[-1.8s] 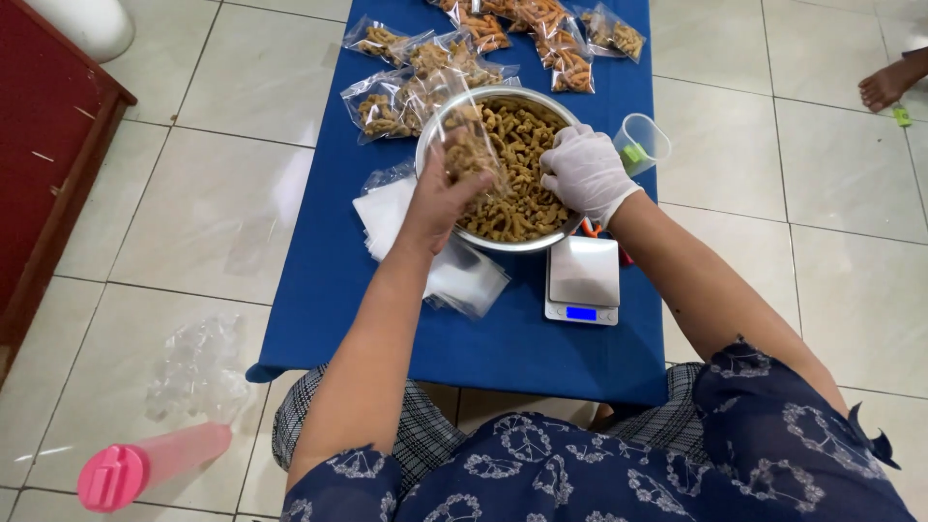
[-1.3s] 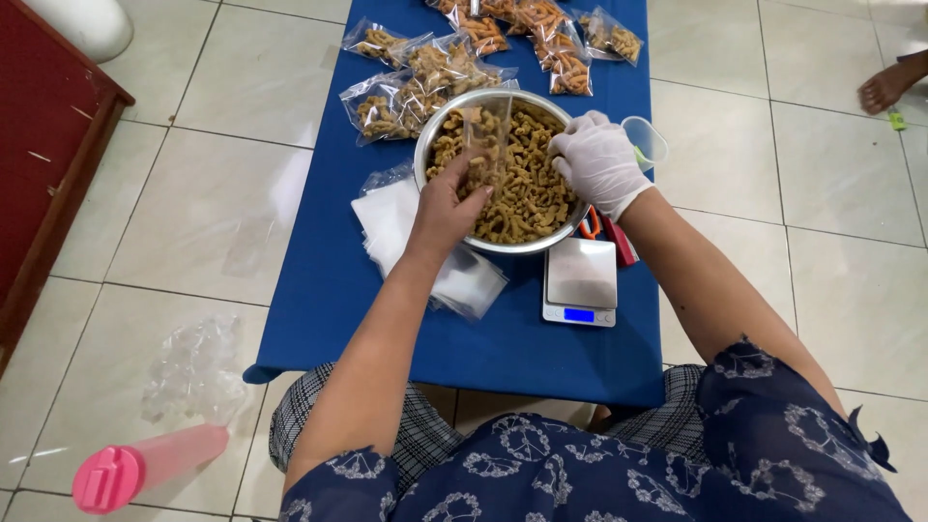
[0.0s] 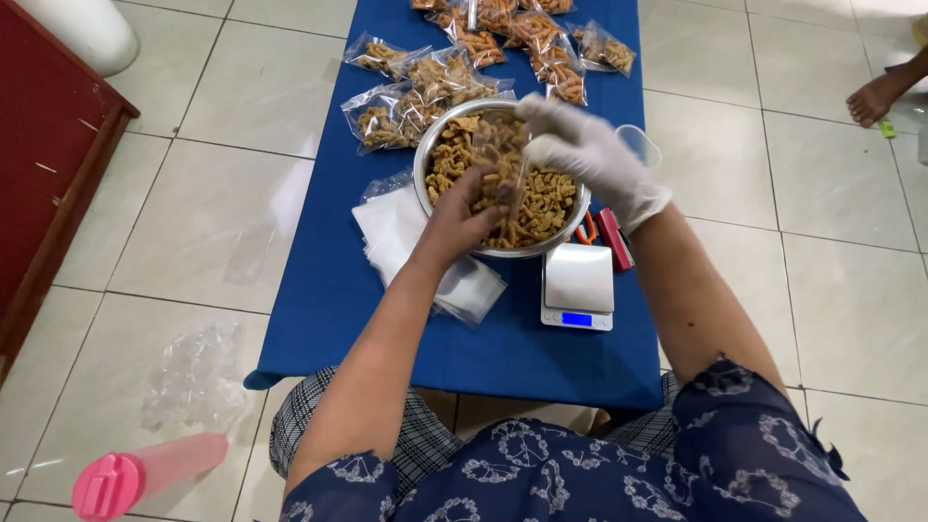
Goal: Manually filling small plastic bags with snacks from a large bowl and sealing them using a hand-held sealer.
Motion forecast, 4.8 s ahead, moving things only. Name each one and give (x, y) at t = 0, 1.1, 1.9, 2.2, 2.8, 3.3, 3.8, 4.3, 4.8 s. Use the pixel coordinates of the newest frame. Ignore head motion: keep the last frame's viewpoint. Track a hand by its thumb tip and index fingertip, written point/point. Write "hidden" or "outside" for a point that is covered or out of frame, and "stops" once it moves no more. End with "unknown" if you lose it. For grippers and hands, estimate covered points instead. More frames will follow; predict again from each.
clear plastic bag of brown snacks: (500, 167) (495, 195) (495, 201) (496, 203) (497, 207) (502, 211) (506, 214) (518, 215) (541, 226)
left hand: (500, 215)/(503, 173) (468, 147)/(480, 135) (465, 153)/(476, 141) (469, 153)/(478, 135) (484, 155)/(490, 154) (484, 158)/(494, 160) (472, 173)/(494, 153) (513, 177)/(517, 174) (539, 187)/(549, 189)
right hand: (524, 158)/(515, 111) (514, 140)/(508, 132) (516, 146)/(508, 134) (522, 153)/(504, 144) (534, 142)/(526, 111) (512, 163)/(513, 157) (523, 175)/(519, 166) (539, 170)/(523, 162) (581, 189)/(571, 166)

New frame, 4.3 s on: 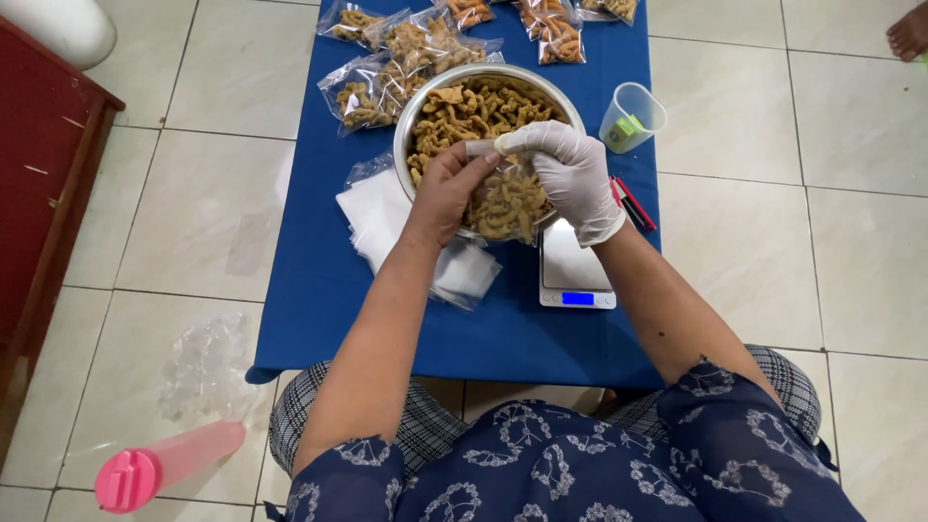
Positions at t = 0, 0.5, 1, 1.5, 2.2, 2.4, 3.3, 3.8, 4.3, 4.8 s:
clear plastic bag of brown snacks: (503, 194) (527, 206) (530, 217) (534, 226) (575, 244) (584, 252) (589, 256) (590, 260) (589, 241) (567, 211)
red stapler: (634, 204) (634, 204) (634, 204) (627, 194) (635, 178) (637, 183) (642, 184) (636, 190) (658, 186) (629, 169)
left hand: (496, 154)/(500, 150) (523, 164)/(534, 165) (524, 173)/(537, 183) (540, 188)/(551, 198) (579, 221)/(582, 219) (588, 226)/(589, 222) (579, 229)/(581, 220) (588, 233)/(587, 217) (590, 256)/(583, 223) (564, 232)/(566, 203)
right hand: (523, 145)/(504, 137) (567, 163)/(555, 138) (639, 147)/(642, 148) (610, 188)/(624, 184) (657, 124)/(618, 121) (636, 131)/(613, 116) (634, 137)/(609, 109) (618, 142)/(595, 123) (652, 132)/(603, 129) (603, 160)/(630, 169)

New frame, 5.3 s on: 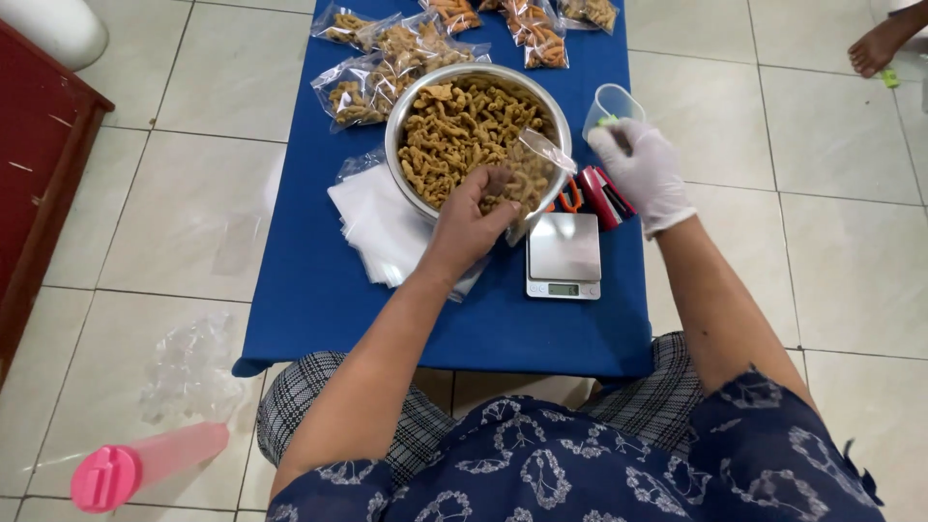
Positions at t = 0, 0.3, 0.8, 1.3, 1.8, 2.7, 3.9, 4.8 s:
clear plastic bag of brown snacks: (529, 177) (522, 181) (480, 39) stops
small clear plastic bag: hidden hidden hidden hidden (442, 252) (457, 269) (505, 223) (508, 197)
left hand: (514, 201)/(513, 174) (501, 187)/(502, 156) (379, 115)/(369, 89) (403, 223)/(371, 199) (461, 276)/(445, 253) (458, 245)/(455, 257) (498, 208)/(479, 210) (502, 145)/(504, 152)
right hand: (587, 137)/(596, 131) (530, 151)/(527, 146) (507, 4)/(510, 15) (542, 107)/(530, 104) (551, 141)/(547, 129) (509, 185)/(497, 167) (532, 192)/(540, 179) (528, 158)/(526, 157)

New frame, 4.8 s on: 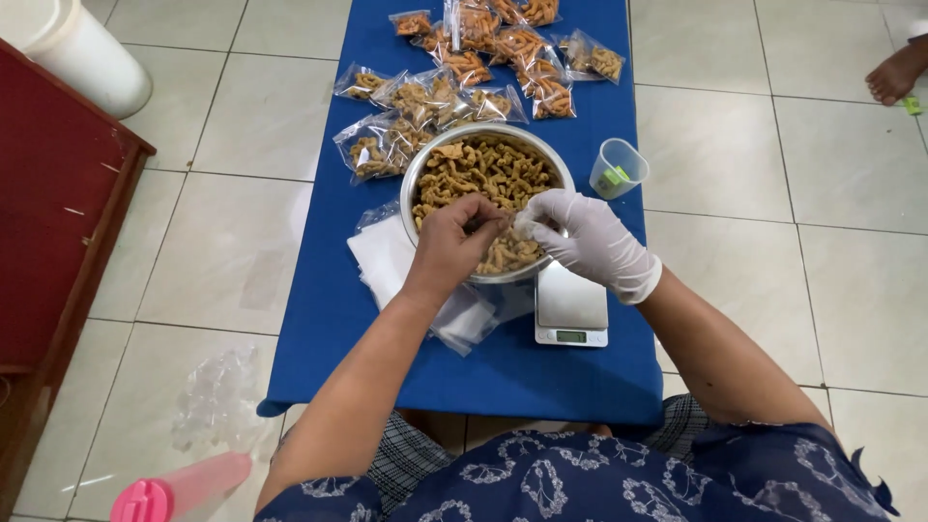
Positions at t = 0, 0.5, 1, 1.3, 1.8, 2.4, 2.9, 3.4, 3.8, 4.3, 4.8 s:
small clear plastic bag: (508, 264) (516, 243) (506, 239) (521, 228) (528, 225) (527, 224) (530, 226) (525, 225) (525, 228) stops
left hand: (501, 219)/(502, 225) (501, 215)/(490, 217) (501, 200)/(502, 208) (514, 199)/(507, 220) (518, 203)/(515, 219) (521, 206)/(506, 228) (529, 211)/(499, 235) (511, 207)/(512, 209) (518, 213)/(517, 214) (524, 216)/(523, 217) (515, 216)/(521, 167)
right hand: (524, 230)/(522, 230) (528, 217)/(528, 181) (524, 221)/(522, 206) (524, 215)/(534, 174) (533, 216)/(543, 169) (529, 223)/(541, 178) (539, 225)/(548, 192) (540, 221)/(548, 191) (530, 226)/(535, 195) (543, 220)/(540, 200) (546, 223)/(545, 219)

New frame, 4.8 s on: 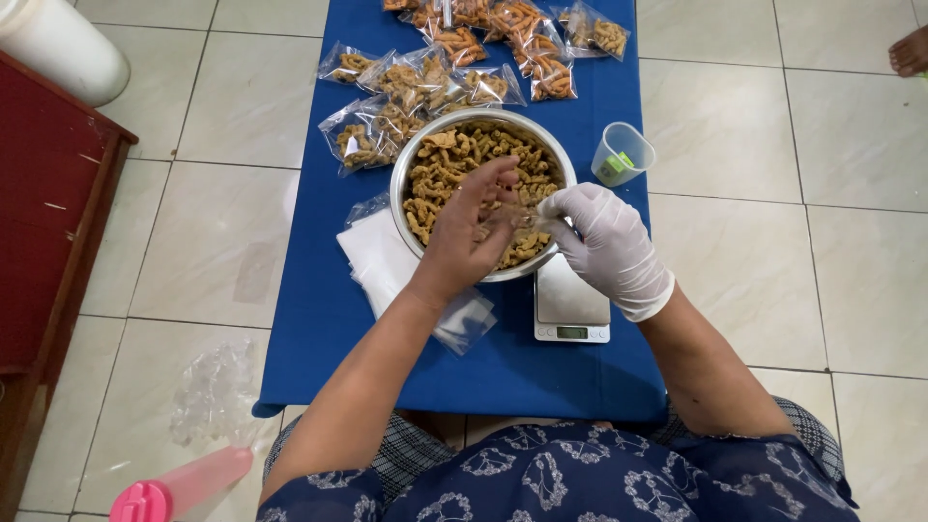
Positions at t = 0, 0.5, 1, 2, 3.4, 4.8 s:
small clear plastic bag: (519, 231) (521, 237) (510, 221) (479, 188) (409, 162) (485, 170)
left hand: (514, 212)/(519, 161) (505, 221)/(506, 214) (491, 199)/(491, 201) (437, 185)/(457, 158) (370, 144)/(390, 124) (462, 170)/(475, 143)
right hand: (546, 218)/(545, 215) (537, 224)/(542, 226) (521, 220)/(522, 204) (493, 210)/(501, 119) (477, 192)/(474, 161) (525, 197)/(522, 182)

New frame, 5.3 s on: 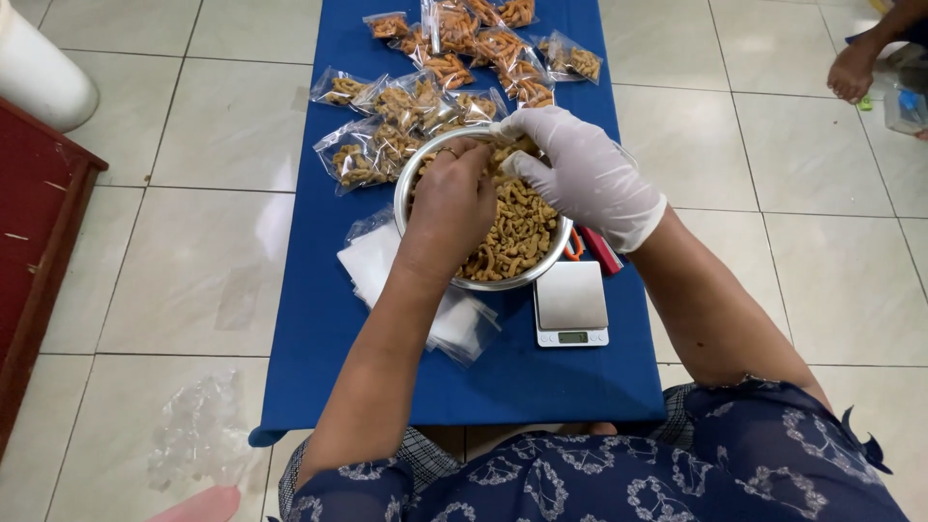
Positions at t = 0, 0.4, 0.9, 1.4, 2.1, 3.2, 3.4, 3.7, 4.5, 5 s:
small clear plastic bag: (500, 171) (498, 164) (492, 164) (451, 172) (464, 171) (476, 171) (476, 173) (470, 169) (489, 163) (483, 162)
left hand: (485, 176)/(491, 152) (482, 178)/(491, 147) (467, 179)/(479, 145) (423, 160)/(443, 129) (447, 174)/(460, 142) (454, 173)/(464, 135) (449, 172)/(463, 131) (439, 167)/(458, 156) (459, 163)/(476, 145) (457, 161)/(475, 135)
right hand: (513, 152)/(497, 129) (507, 155)/(486, 124) (523, 140)/(500, 97) (483, 241)/(482, 218) (486, 229)/(491, 221) (476, 146)/(462, 136) (493, 136)/(477, 133) (497, 212)/(493, 198) (502, 129)/(498, 124) (506, 136)/(480, 120)

